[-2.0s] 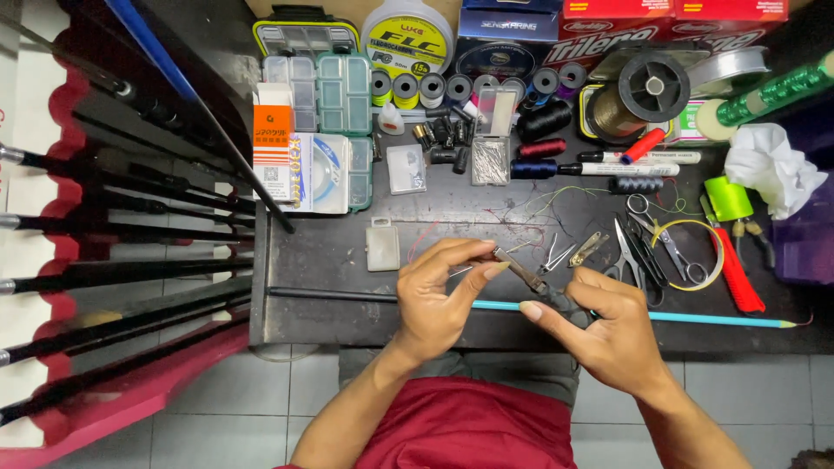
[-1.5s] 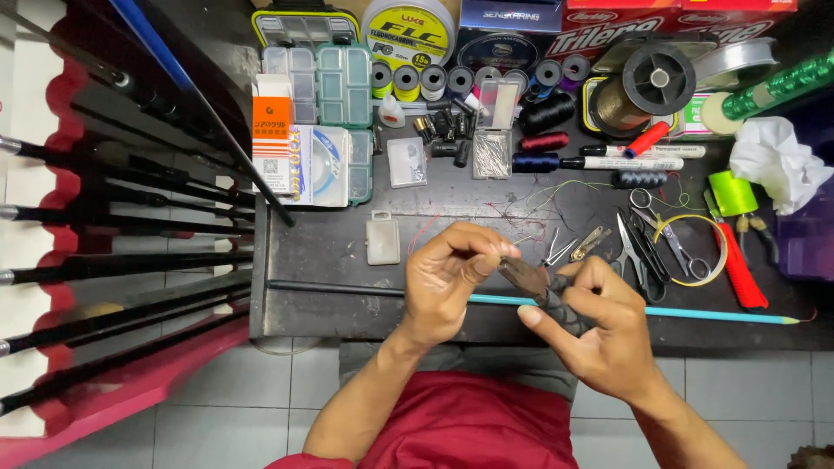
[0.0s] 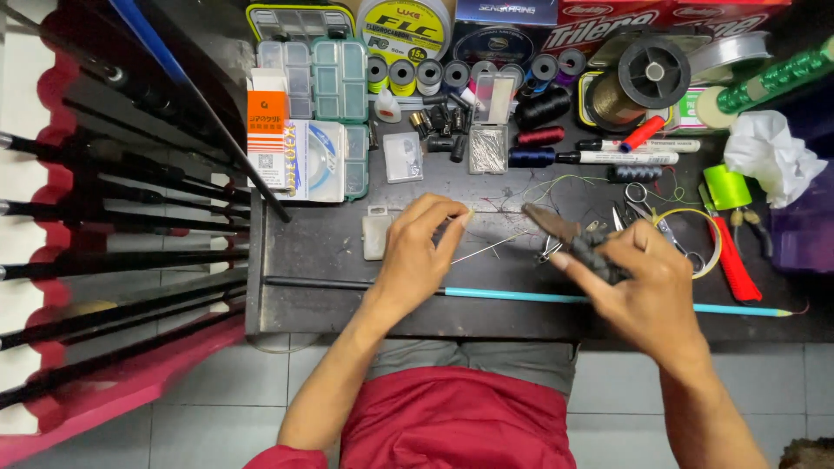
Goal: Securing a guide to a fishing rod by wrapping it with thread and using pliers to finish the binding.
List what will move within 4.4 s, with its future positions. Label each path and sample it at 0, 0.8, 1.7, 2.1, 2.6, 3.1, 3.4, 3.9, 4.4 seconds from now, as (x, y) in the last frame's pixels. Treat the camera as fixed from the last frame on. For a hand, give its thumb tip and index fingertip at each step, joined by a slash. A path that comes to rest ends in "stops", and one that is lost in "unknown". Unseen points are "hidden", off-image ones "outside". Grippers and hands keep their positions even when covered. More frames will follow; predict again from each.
rusty pliers with black wrapped handles: (586, 248) (637, 198) (647, 193) stops
long thin pale needle-like stick: (480, 251) (480, 251) (480, 251) (479, 251) (479, 251) (475, 240) (456, 211) (454, 235) (452, 257)
left hand: (466, 217)/(466, 213) (443, 203)/(443, 207) (464, 220)/(468, 204) (530, 258)/(521, 255) (494, 252)/(501, 243) (487, 239)/(496, 216) (463, 212)/(472, 189) (465, 188)/(473, 167) (462, 253)/(479, 217)
right hand: (560, 261)/(600, 274) (624, 208)/(644, 202) (639, 194)/(653, 197) (619, 196)/(623, 201) (531, 173)/(531, 165) (493, 157)/(492, 147) (495, 153)/(489, 140) stops

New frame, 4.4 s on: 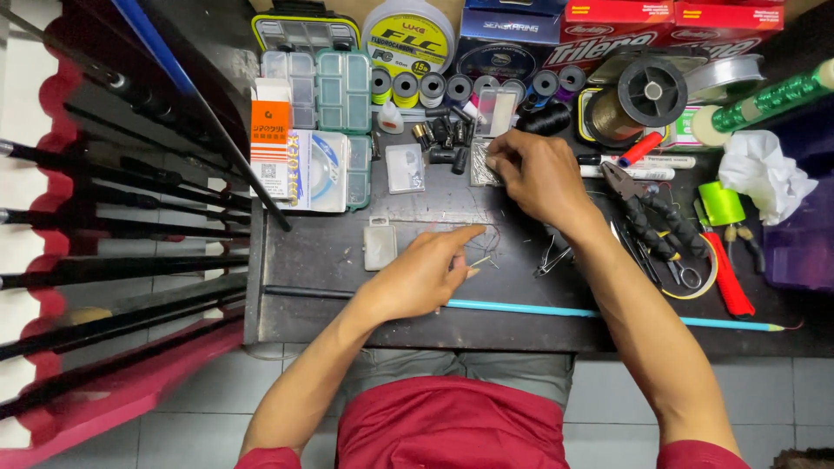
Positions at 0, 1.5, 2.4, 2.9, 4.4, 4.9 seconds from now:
tiny silver fishing hook: hidden (517, 144) (501, 160) (503, 158) hidden hidden
left hand: (465, 267)/(481, 231) (493, 167)/(496, 157) (494, 173)/(494, 158) (494, 173)/(502, 157) (495, 189)/(511, 173) (485, 183)/(501, 166)
right hand: (497, 163)/(491, 153) (530, 135)/(537, 124) (507, 152)/(518, 155) (509, 158)/(526, 167) (501, 178)/(498, 166) (506, 171)/(498, 172)

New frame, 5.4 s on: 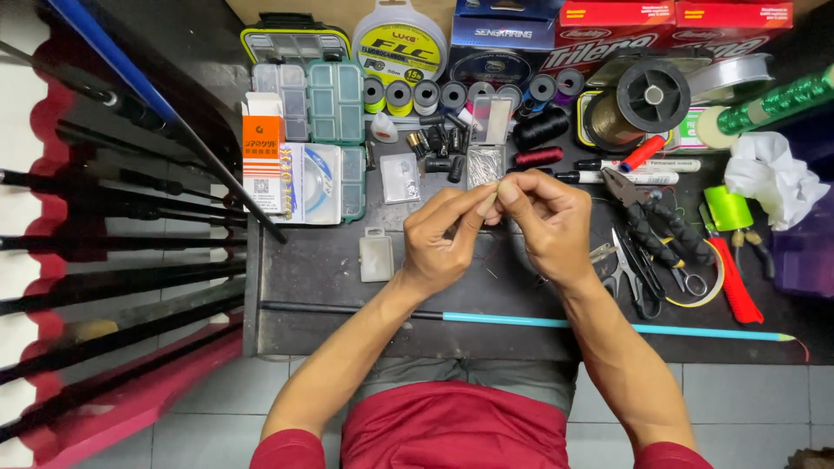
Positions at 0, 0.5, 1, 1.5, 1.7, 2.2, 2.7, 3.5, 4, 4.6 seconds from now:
rusty pliers with black wrapped handles: (645, 214) (647, 219) (650, 222) (623, 307) (589, 331) (581, 336) (584, 339) (594, 335) (586, 360) (595, 345)
tiny silver fishing hook: hidden hidden (479, 218) (493, 290) (501, 308) (505, 309) (505, 314) (511, 312) (514, 334) (506, 333)
left hand: (487, 200)/(497, 182) (477, 196)/(479, 177) (474, 243)/(472, 220) (482, 307)/(486, 292) (489, 320)/(494, 309) (490, 323)/(494, 313) (485, 326)/(492, 315) (490, 313)/(504, 317) (494, 327)/(502, 337) (488, 322)/(496, 330)
right hand: (500, 184)/(492, 191) (617, 209)/(636, 190) (640, 226)/(660, 195) (586, 311)/(640, 319) (560, 347)/(612, 350) (554, 355)/(599, 353) (556, 361)/(599, 351) (606, 324)/(654, 368) (554, 378)/(592, 380) (562, 348)/(629, 370)

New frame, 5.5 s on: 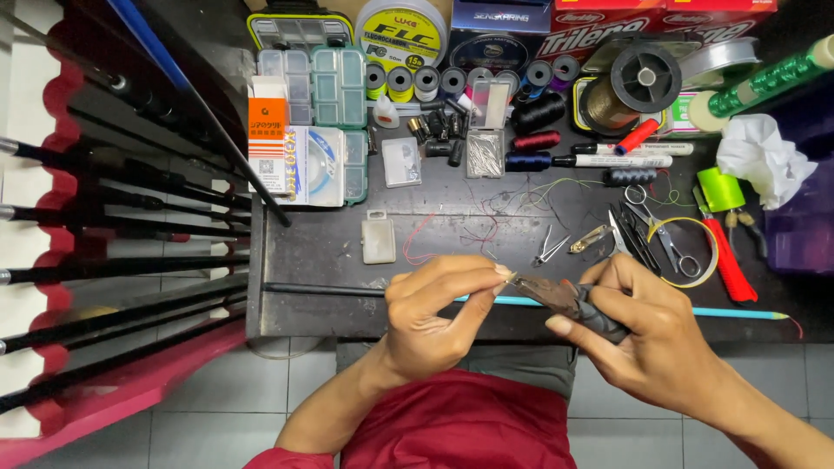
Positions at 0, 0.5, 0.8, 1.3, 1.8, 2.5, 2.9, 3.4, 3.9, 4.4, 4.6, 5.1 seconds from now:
rusty pliers with black wrapped handles: (584, 309) (583, 311) (585, 312) (601, 304) (623, 304) (586, 291) (557, 292) (532, 306) (534, 293) (552, 287) (554, 286) (558, 296)
small frosted plastic case with hang tab: (378, 238) (378, 238) (378, 238) (378, 238) (378, 238) (379, 236) (396, 251) (456, 281) (410, 253) (381, 235) (380, 233) (376, 241)
tiny silver fishing hook: (513, 278) (515, 278) (520, 278) (543, 274) (571, 273) (533, 263) (503, 268) (466, 295) (480, 272) (492, 253) (497, 245) (504, 253)
left hand: (497, 279)/(502, 276) (495, 277)/(508, 281) (499, 275)/(512, 279) (523, 264)/(539, 266) (507, 277)/(528, 254) (404, 234)/(372, 209) (412, 253)/(402, 222) (462, 248)/(490, 256) (500, 237)/(490, 234) (400, 226)/(385, 206) (402, 225)/(377, 208) (499, 271)/(485, 244)
right hand: (555, 323)/(584, 322) (552, 328)/(591, 335) (555, 322)/(588, 326) (596, 304)/(576, 304) (620, 302)/(599, 295) (575, 289)/(566, 290) (543, 290)/(549, 300) (517, 309)/(525, 313) (515, 291)/(526, 300) (527, 299)/(561, 271) (528, 298)/(574, 295) (526, 298)/(583, 323)

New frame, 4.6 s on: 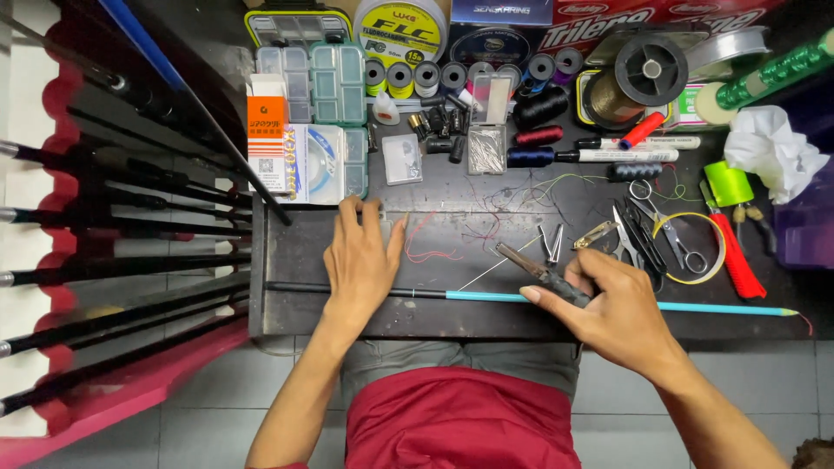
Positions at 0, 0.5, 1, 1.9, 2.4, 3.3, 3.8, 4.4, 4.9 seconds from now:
rusty pliers with black wrapped handles: (558, 284) (561, 295) (557, 310) (570, 291) (570, 305) (585, 297) (603, 270) (631, 184) (627, 187)
long thin pale needle-like stick: (499, 263) (499, 263) (499, 263) (499, 263) (499, 263) (499, 263) (499, 263) (497, 244) (496, 228)
tiny silver fishing hook: (499, 244) (507, 252) (512, 273) (499, 270) (501, 289) hidden hidden hidden hidden
left hand: (403, 224)/(378, 206) (501, 271)/(486, 243) (503, 270)/(504, 267) (487, 271)/(491, 271) (493, 291)/(493, 283) (438, 201)/(438, 209) (434, 204)/(440, 198) (489, 273)/(512, 259) (504, 234)/(514, 210)
right hand: (531, 296)/(578, 294) (529, 297)/(586, 322) (525, 318)/(580, 333) (544, 288)/(593, 323) (526, 315)/(576, 329) (549, 300)/(578, 308) (571, 271)/(595, 278) (612, 192)/(633, 182) (609, 186)/(628, 184)

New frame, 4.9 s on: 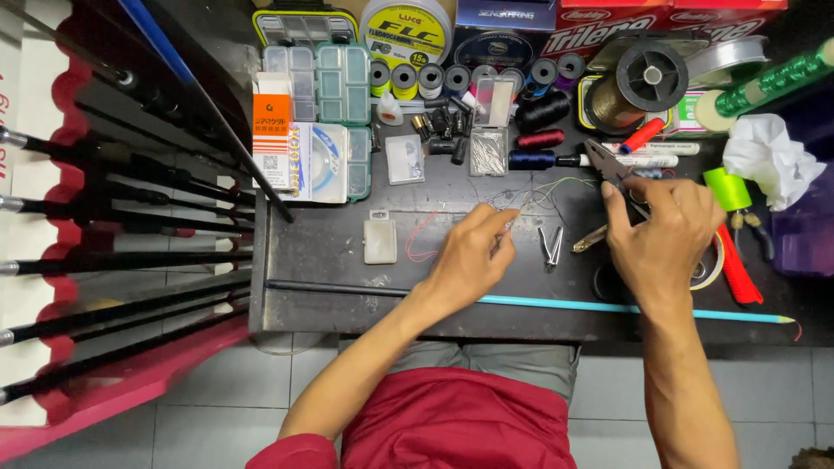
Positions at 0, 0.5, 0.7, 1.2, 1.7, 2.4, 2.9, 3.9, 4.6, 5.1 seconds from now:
long thin pale needle-like stick: (502, 224) (451, 123) (443, 120) (425, 108) hidden hidden hidden hidden hidden hidden
left hand: (506, 235)/(517, 211) (465, 122)/(466, 110) (462, 127)/(464, 116) (456, 130)/(457, 119) (470, 138)/(471, 126) (480, 148)/(481, 132) (478, 149)/(482, 132) (484, 153)/(497, 134) (476, 152)/(485, 134) (473, 152)/(485, 138)
right hand: (610, 190)/(629, 188) (501, 161)/(494, 149) (495, 157)/(491, 143) (491, 150)/(483, 138) (501, 130)/(503, 119) (517, 126)/(508, 121) (513, 133)/(508, 126) (503, 146)/(504, 132) (518, 133)/(515, 124) (515, 137)/(508, 129)

